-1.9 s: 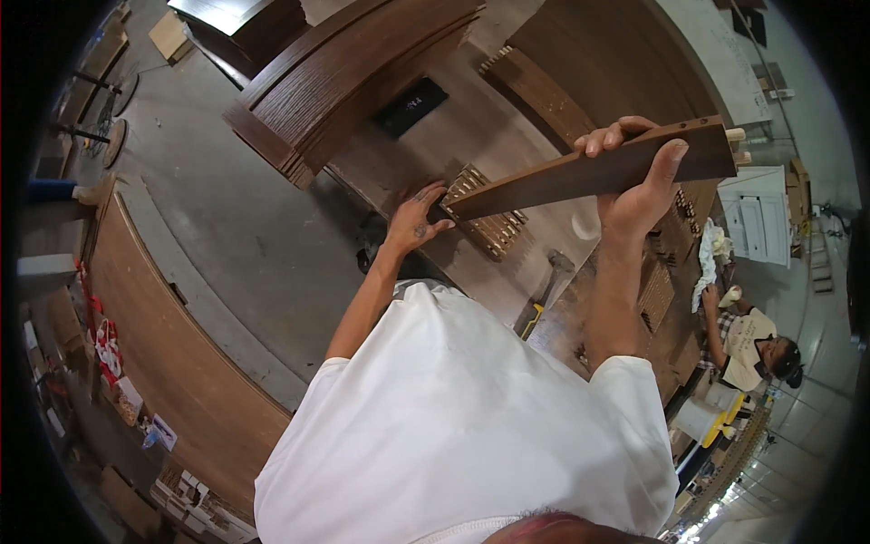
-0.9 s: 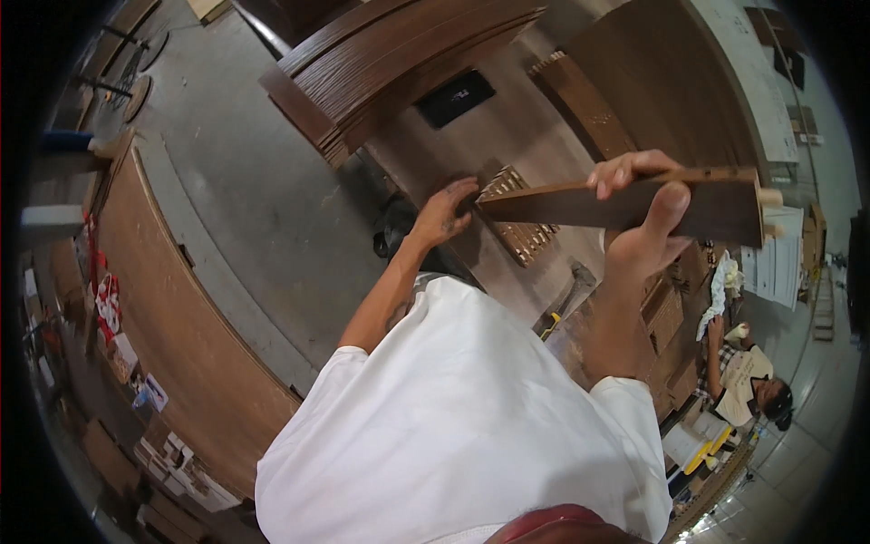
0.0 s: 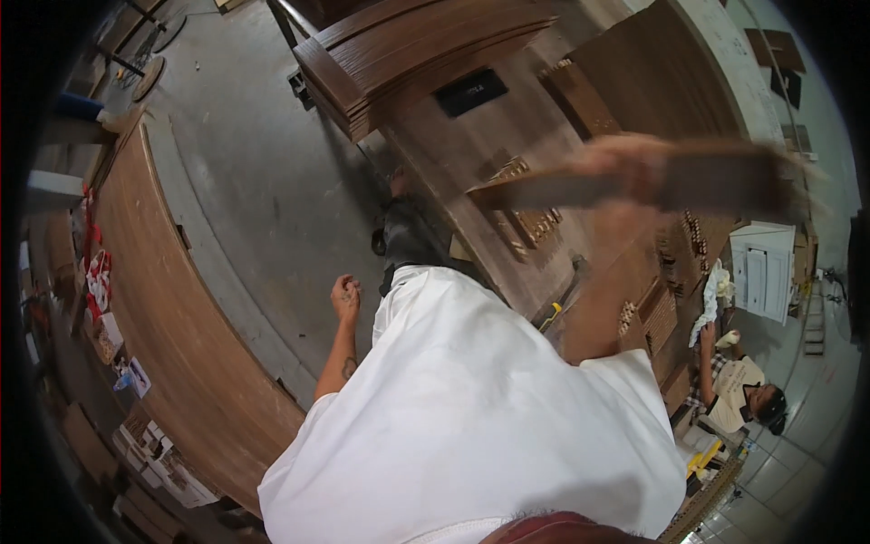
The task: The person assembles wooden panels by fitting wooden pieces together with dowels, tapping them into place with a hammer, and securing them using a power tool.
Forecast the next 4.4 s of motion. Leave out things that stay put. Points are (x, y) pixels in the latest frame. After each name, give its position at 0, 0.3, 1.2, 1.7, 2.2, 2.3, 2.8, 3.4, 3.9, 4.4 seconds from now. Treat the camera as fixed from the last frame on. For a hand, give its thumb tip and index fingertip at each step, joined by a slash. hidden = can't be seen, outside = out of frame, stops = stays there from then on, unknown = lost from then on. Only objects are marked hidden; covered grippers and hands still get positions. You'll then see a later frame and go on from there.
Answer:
L-shaped wooden frame with dowels: (578, 188) (577, 186) (576, 157) (576, 178) (674, 226) (679, 235) (667, 279) (619, 253) (600, 207) (594, 174)
left hand: (349, 279)/(351, 274) (347, 259)/(348, 254) (354, 249)/(357, 244) (391, 185)/(392, 178) (526, 165)/(540, 150) (537, 181)/(547, 156) (533, 268)/(537, 221) (483, 206)/(480, 192) (458, 156)/(464, 164) (344, 161)/(353, 172)
right hand: (632, 146)/(613, 144) (642, 159)/(641, 154) (557, 125)/(563, 133) (607, 138)/(607, 142) (777, 267)/(768, 260) (779, 274)/(772, 267) (768, 326)/(758, 313) (746, 307)/(734, 291) (754, 269)/(730, 226) (612, 163)/(596, 158)

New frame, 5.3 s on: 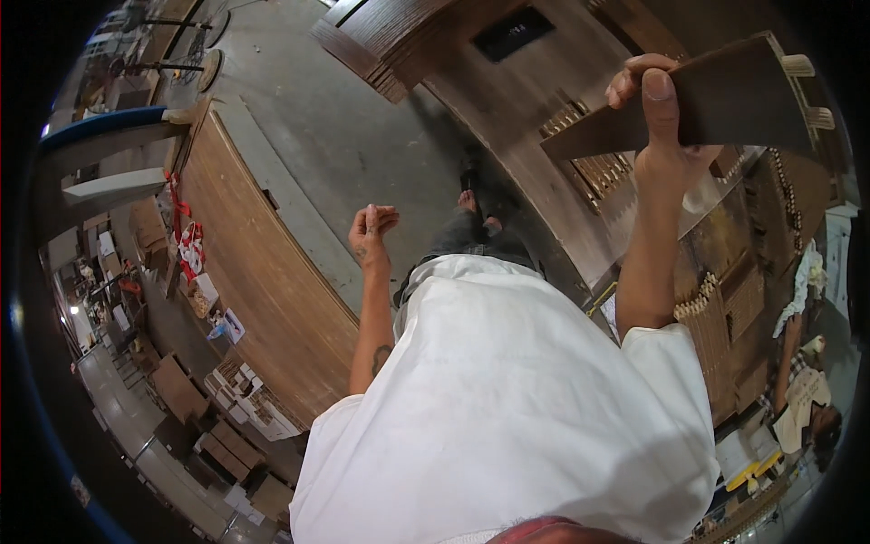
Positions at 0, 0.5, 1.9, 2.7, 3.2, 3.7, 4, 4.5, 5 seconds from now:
L-shaped wooden frame with dowels: (612, 129) (627, 126) (559, 102) (512, 70) (640, 16) outside outside (628, 58) (595, 89)
long wooden stile with dowels: hidden hidden (815, 158) (815, 158) (787, 155) (768, 170) (682, 55) (758, 128) (794, 225)
right hand: (649, 77)/(635, 67) (647, 73)/(635, 66) (595, 227)/(610, 222) (552, 190)/(555, 188) (707, 190)/(719, 191) (704, 191)/(717, 197) (688, 167)/(694, 171) (805, 200)/(806, 200) (818, 203)/(832, 217)

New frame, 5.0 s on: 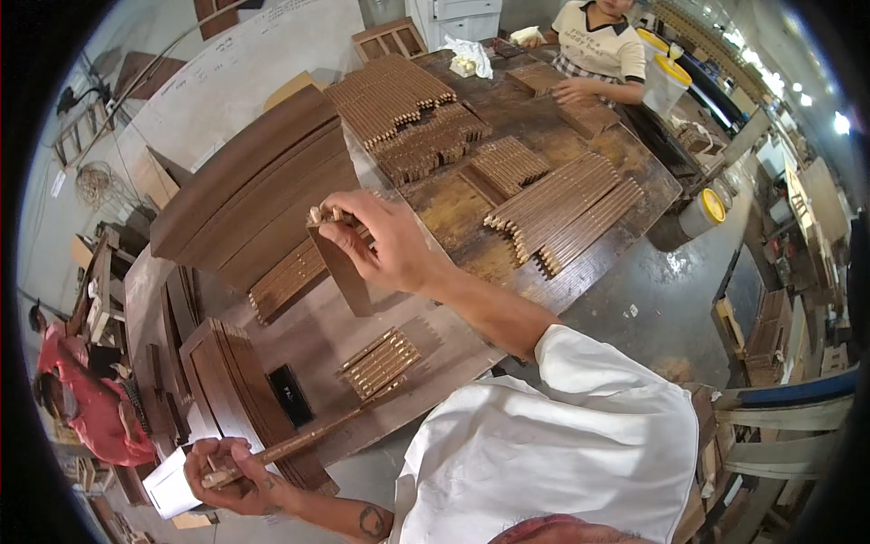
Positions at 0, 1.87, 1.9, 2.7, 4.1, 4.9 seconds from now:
L-shaped wooden frame with dowels: (302, 441) (293, 435) (292, 438) (261, 424) (273, 437) (301, 418)
long wooden stile with dowels: (347, 276) (352, 284) (350, 290) (327, 301) (272, 339) (272, 339)
thin dark wooden panel: hidden hidden hidden hidden (267, 234) (373, 293)
left hand: (230, 447)/(188, 452) (250, 463)/(192, 464) (252, 464)/(190, 470) (253, 441)/(194, 456) (261, 452)/(206, 427) (273, 449)/(259, 421)
right hand: (326, 232)/(331, 205) (429, 251)/(428, 237) (428, 253)/(427, 239) (412, 246)/(412, 232) (280, 136)/(267, 126) (394, 368)/(389, 364)

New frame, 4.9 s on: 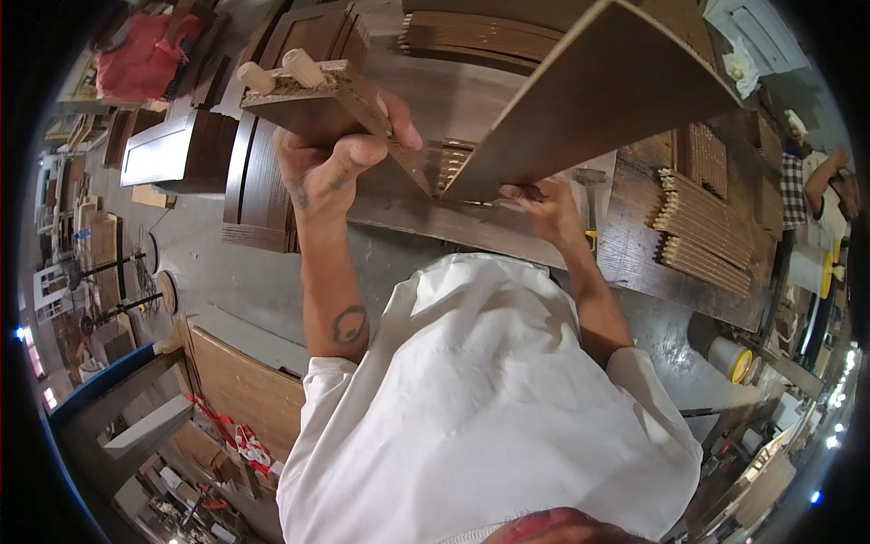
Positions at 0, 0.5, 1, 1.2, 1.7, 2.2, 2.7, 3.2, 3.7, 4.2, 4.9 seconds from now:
L-shaped wooden frame with dowels: (397, 150) (385, 147) (374, 127) (305, 135) (318, 217) (357, 106) (343, 172) (356, 181) (408, 194) (409, 194) (374, 185)
thin dark wooden panel: (564, 116) (519, 150) (474, 129) (426, 174) (496, 161) (563, 146) (491, 132) (512, 154) (462, 183) (424, 182) (393, 151)
hammer with yellow and black handle: (591, 228) (591, 228) (591, 228) (591, 228) (591, 228) (591, 228) (591, 228) (591, 228) (591, 228) (555, 250) (493, 272)
left hand: (375, 152)/(380, 105) (360, 170)/(366, 122) (396, 130)/(340, 58) (418, 110)/(328, 37) (422, 66)/(331, 57) (429, 62)/(350, 59) (329, 28)/(307, 15) (293, 74)/(294, 12) (269, 131)/(273, 59) (170, 120)/(257, 58) (193, 81)/(238, 32)
right hand: (511, 190)/(508, 182) (484, 208)/(489, 199) (475, 198)/(477, 167) (491, 143)/(493, 74) (574, 103)/(567, 62) (508, 208)/(505, 196) (475, 208)/(490, 212) (478, 211)/(489, 215) (542, 200)/(553, 182) (557, 214)/(557, 215) (508, 228)/(491, 237)

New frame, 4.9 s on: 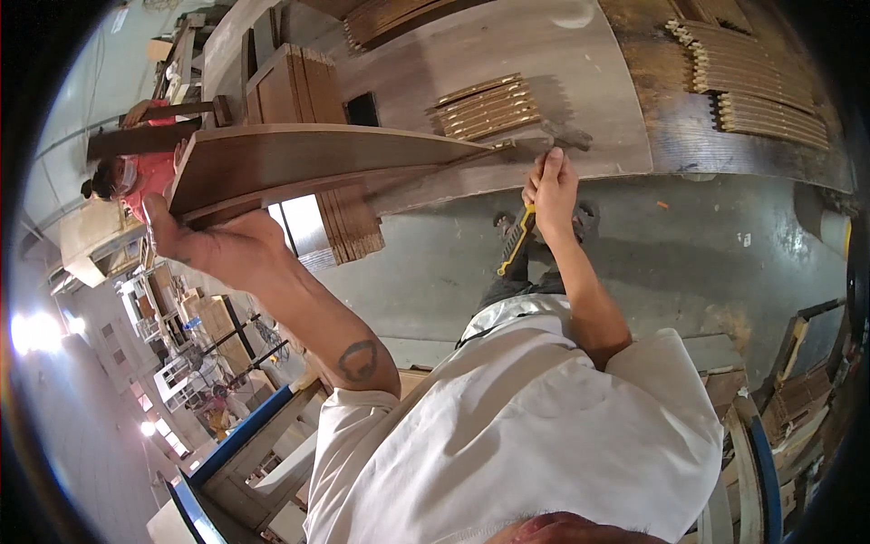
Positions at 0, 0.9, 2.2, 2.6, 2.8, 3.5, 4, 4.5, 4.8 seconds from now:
L-shaped wooden frame with dowels: (319, 184) (286, 224) (303, 186) (327, 161) (334, 172) (320, 164) (315, 202) (280, 173) (289, 176)
long wooden stile with dowels: (428, 16) (428, 16) (428, 16) (428, 16) (428, 16) (428, 16) (428, 16) (444, 1) (447, 6)
thin dark wooden panel: (319, 150) (301, 174) (334, 136) (351, 97) (349, 114) (334, 117) (319, 155) (308, 166) (313, 175)
hammer with yellow and black handle: (534, 204) (492, 225) (515, 240) (519, 214) (492, 220) (618, 177) (640, 98) stops
left hand: (148, 207)/(161, 160) (171, 210)/(183, 187) (365, 175)/(330, 150) (420, 164)/(404, 147) (419, 166)/(405, 151) (340, 161)/(318, 140) (154, 195)/(164, 176) (165, 215)/(166, 196) (161, 238)/(168, 193)
right hand: (535, 154)/(524, 170) (501, 144)/(495, 175) (524, 164)/(522, 188) (523, 154)/(520, 173) (482, 157)/(484, 174) (608, 127)/(610, 131) (590, 74)/(591, 61) outside (560, 10)/outside

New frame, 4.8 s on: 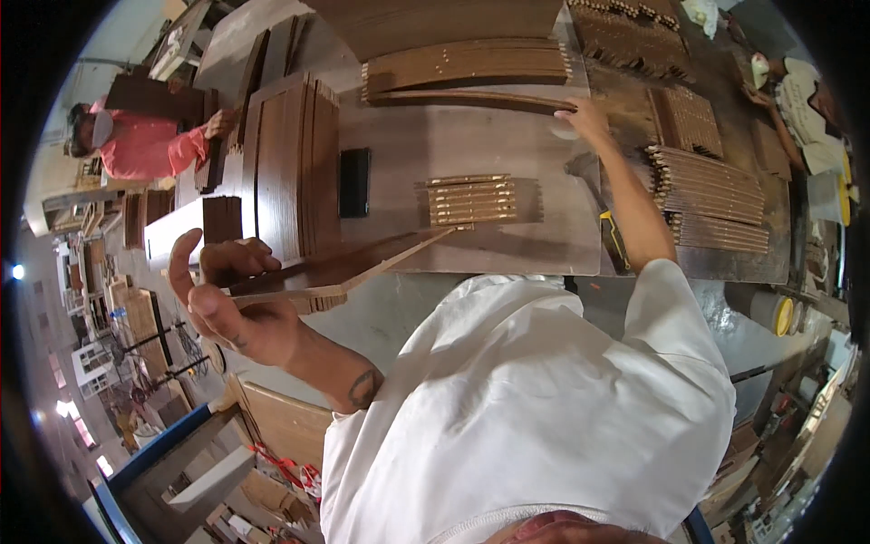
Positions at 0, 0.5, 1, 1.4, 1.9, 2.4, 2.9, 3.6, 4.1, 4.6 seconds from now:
L-shaped wooden frame with dowels: (340, 267) (308, 290) (304, 307) (296, 304) (296, 290) (282, 297) (247, 290) (278, 205) (291, 214) (264, 254)
long wooden stile with dowels: (469, 99) (588, 163) (505, 222) (485, 218) (450, 237) (403, 250) (260, 303) (416, 211) (417, 218) (328, 231)
thin dark wooden panel: (364, 273) (354, 256) (349, 274) (343, 268) (343, 252) (327, 269) (303, 281) (300, 212) (309, 217) (306, 249)
left hand: (195, 295)/(195, 237) (206, 260)/(218, 216) (222, 270)/(229, 225) (216, 252)/(229, 221) (207, 243)/(226, 208) (227, 251)/(238, 214) (258, 259)/(254, 239) (252, 289)/(239, 229) (264, 298)/(246, 229) (227, 253)/(231, 217)
right hand: (554, 113)/(565, 98) (818, 112)/(766, 56) (695, 81)/(665, 76) (676, 60)/(639, 56) (592, 120)/(564, 86) (398, 316)/(404, 178) (388, 316)/(345, 222) (361, 289)/(368, 224) (423, 289)/(403, 219) (389, 237)/(383, 212)

